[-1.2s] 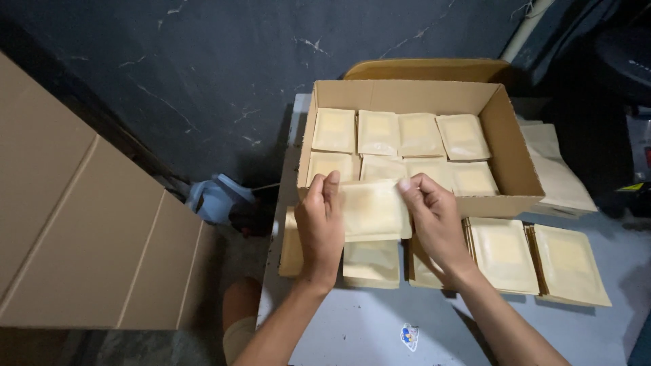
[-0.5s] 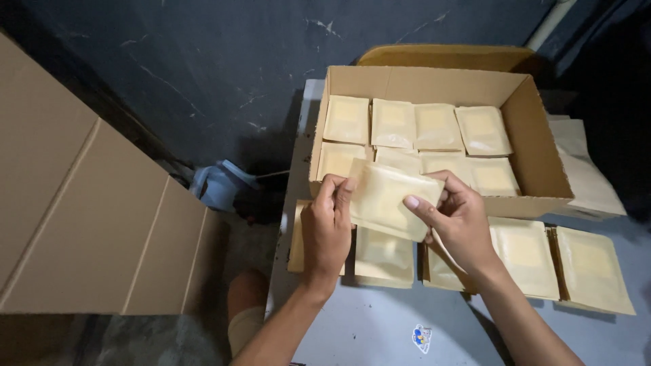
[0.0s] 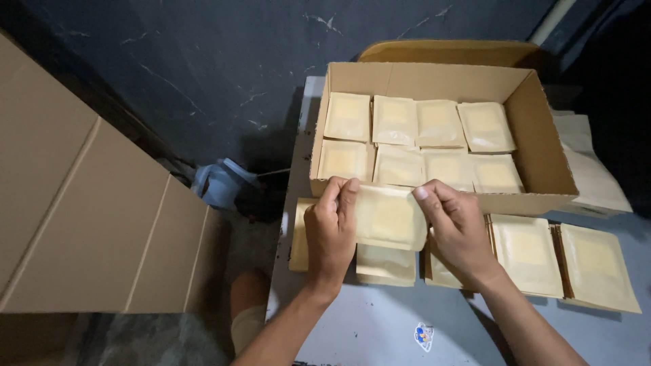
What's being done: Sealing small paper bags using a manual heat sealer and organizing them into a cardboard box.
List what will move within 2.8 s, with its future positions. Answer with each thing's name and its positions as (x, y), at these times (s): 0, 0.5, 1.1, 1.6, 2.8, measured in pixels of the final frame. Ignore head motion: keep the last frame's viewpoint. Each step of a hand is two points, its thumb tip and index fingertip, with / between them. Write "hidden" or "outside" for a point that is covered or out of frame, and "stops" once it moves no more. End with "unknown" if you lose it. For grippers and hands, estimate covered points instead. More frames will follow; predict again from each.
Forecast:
left hand: (350, 182)/(357, 204) (325, 197)/(351, 175) (361, 188)/(355, 165) (345, 189)/(356, 205) (335, 199)/(343, 214)
right hand: (425, 189)/(414, 210) (409, 219)/(419, 207) (414, 207)/(416, 189) (433, 193)/(412, 202) (417, 199)/(408, 222)

